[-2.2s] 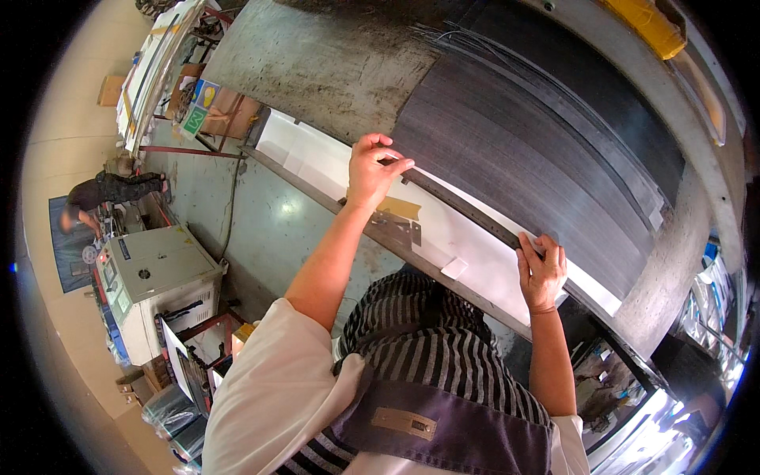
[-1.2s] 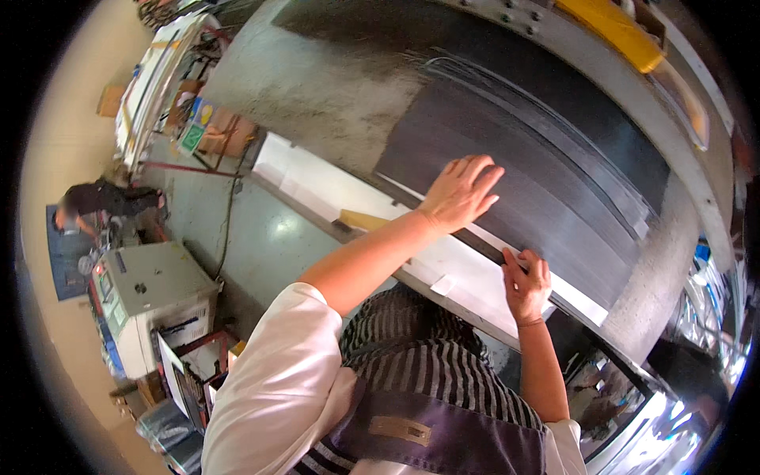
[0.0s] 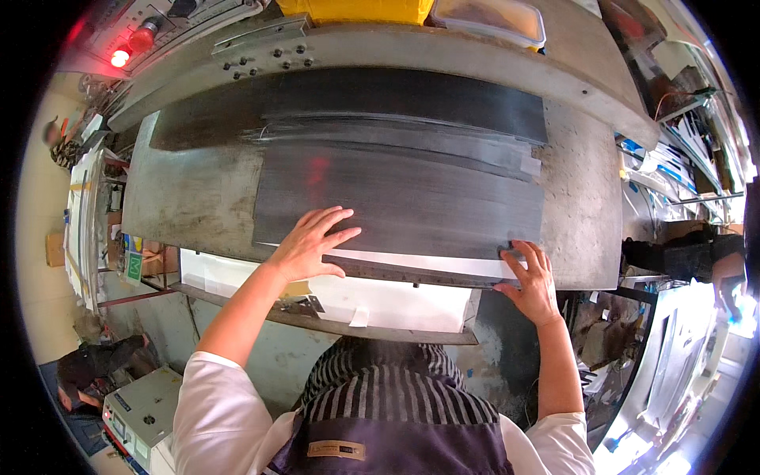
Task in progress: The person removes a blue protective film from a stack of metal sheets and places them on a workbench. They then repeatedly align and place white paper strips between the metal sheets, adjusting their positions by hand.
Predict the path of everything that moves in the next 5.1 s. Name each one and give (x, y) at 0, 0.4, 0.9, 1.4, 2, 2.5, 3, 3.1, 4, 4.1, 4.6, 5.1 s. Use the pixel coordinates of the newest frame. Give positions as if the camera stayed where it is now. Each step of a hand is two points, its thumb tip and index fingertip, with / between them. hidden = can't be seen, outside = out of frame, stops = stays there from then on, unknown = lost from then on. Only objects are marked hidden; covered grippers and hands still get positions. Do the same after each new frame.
white tapered paper strip: (401, 260) (412, 237) (412, 237) hidden hidden hidden hidden hidden hidden hidden hidden hidden
white tapered paper strip: hidden hidden hidden hidden hidden (419, 151) (366, 282) (334, 274) (376, 197) stops
dark gray rectangular sheet: (394, 237) (403, 210) (403, 210) hidden hidden hidden hidden hidden hidden hidden hidden hidden
dark gray rectangular sheet: hidden hidden (419, 99) (401, 225) (404, 228) stops
stack of dark sheets: (404, 95) (404, 95) (404, 95) (404, 95) (404, 95) (404, 95) (404, 95) (404, 95) (404, 95) (399, 91) (411, 94) (440, 90)
left hand: (341, 273)/(361, 230) (364, 210)/(370, 168) (413, 119)/(406, 96) (374, 264)/(380, 244) (401, 268)/(408, 245) (398, 252)/(399, 207) (353, 280)/(357, 278) (349, 275)/(355, 269) (296, 125)/(289, 127) (269, 104)/(258, 98) (274, 106)/(261, 117) (317, 88)/(297, 92)
right hand: (502, 285)/(506, 252) (527, 216)/(534, 193) (548, 113)/(552, 117) (527, 263)/(538, 263) (504, 158)/(504, 143) (513, 227)/(507, 210) (511, 269)/(507, 258) (507, 267)/(514, 247) (545, 151)/(542, 126) (543, 149)/(536, 126) (542, 146)/(533, 125) (569, 137)/(564, 117)

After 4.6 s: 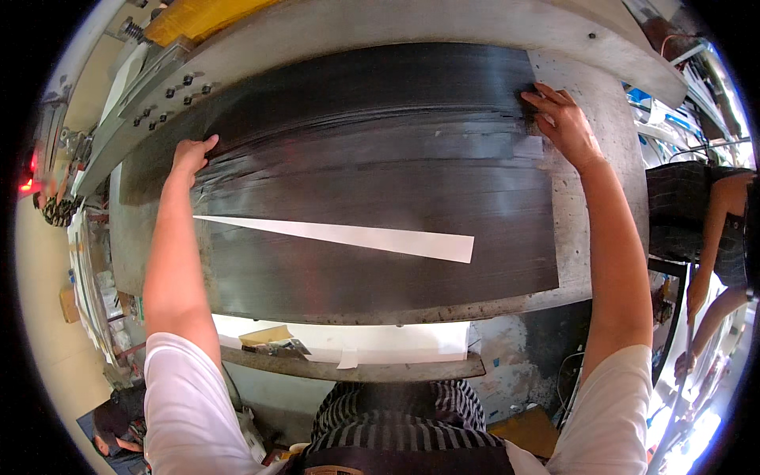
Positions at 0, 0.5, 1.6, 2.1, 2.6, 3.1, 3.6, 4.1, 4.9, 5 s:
white tapered paper strip: (338, 234) (338, 234) (338, 234) (338, 234) (338, 234) (338, 234) (338, 234) (338, 234) (440, 287) (442, 305)
dark gray rectangular sheet: (374, 271) (374, 271) (374, 271) (358, 266) (392, 245) (416, 229) (425, 232) (433, 267) (425, 253) (425, 253)
stack of dark sheets: (368, 81) (402, 67) stops
pile of gray tapered strips: (370, 145) (370, 145) (375, 133) (369, 119) stops
left hand: (217, 136)/(208, 151) (257, 103)/(240, 112) (305, 151)/(305, 127) (236, 267)/(209, 267) (267, 247)/(244, 248) (280, 230)/(252, 230) (363, 287)/(380, 252) (366, 309)/(367, 283) (432, 297)/(443, 274) (401, 301)/(418, 279)
right hand: (541, 117)/(526, 91) (573, 100)/(562, 75) (474, 141)/(455, 99) (543, 236)/(572, 213) (558, 233)/(574, 212) (576, 219)/(589, 206) (583, 245)/(589, 218) (563, 289)/(565, 265) (558, 304)/(556, 295) (574, 316)/(573, 308)

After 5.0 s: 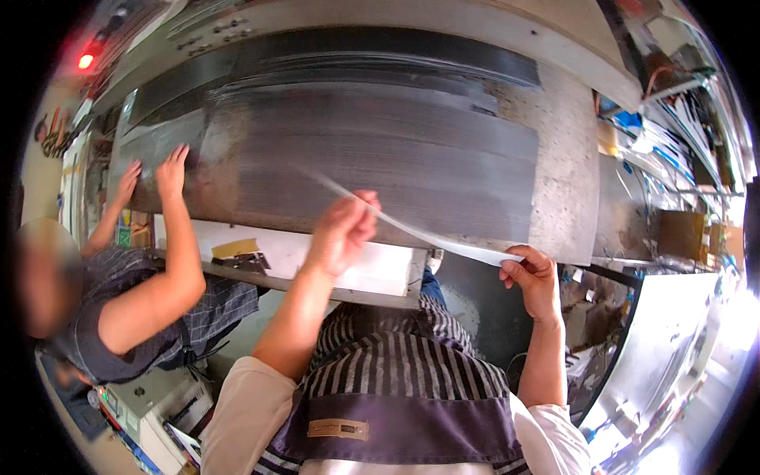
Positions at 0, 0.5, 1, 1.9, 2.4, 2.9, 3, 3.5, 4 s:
white tapered paper strip: (386, 218) (383, 206) (383, 210) (370, 212) (375, 213) (381, 217) (389, 216) (355, 215) (350, 214)
left hand: (353, 206)/(370, 195) (330, 206)/(330, 202) (337, 208)/(330, 206) (344, 211)/(332, 203) (344, 212)/(333, 210) (369, 216)/(357, 213) (370, 216)/(358, 212) (284, 207)/(279, 208) (283, 206)/(276, 206)
right hand: (505, 260)/(505, 255) (531, 227)/(532, 225) (521, 231)/(525, 234) (526, 232)/(530, 234) (522, 232)/(532, 236) (534, 231)/(534, 224) (494, 230)/(486, 214) (439, 235)/(432, 222) (440, 233)/(434, 221)

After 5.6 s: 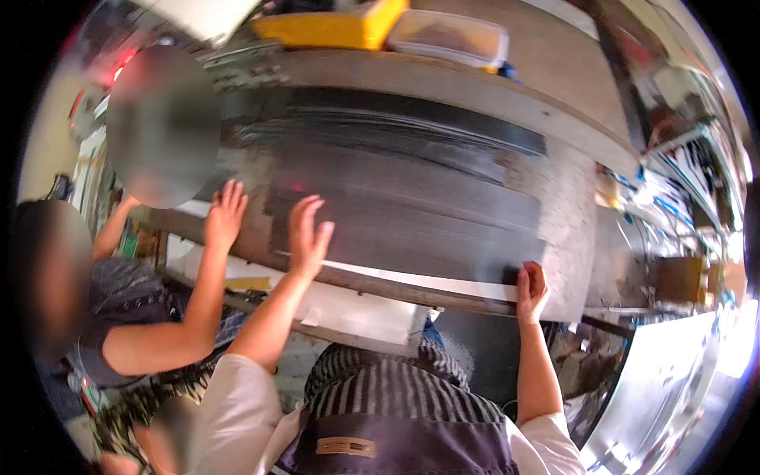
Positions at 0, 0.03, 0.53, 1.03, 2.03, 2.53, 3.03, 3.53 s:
white tapered paper strip: (398, 279) (403, 278) (422, 276) (422, 276) (422, 276) (422, 276) (422, 276) hidden
dark gray rectangular sheet: hidden hidden hidden hidden hidden (413, 99) (456, 178) (414, 246)
left hand: (331, 224)/(320, 202) (323, 220)/(315, 200) (436, 247)/(450, 229) (434, 272)/(447, 251) (444, 234)/(449, 209) (450, 241)/(445, 214) (368, 142)/(376, 142) (341, 245)/(331, 254)
right hand: (525, 271)/(525, 267) (529, 269)/(526, 266) (522, 222)/(531, 191) (526, 215)/(533, 194) (549, 168)/(547, 149) (559, 159)/(557, 153) (560, 290)/(559, 278) (543, 308)/(546, 299)

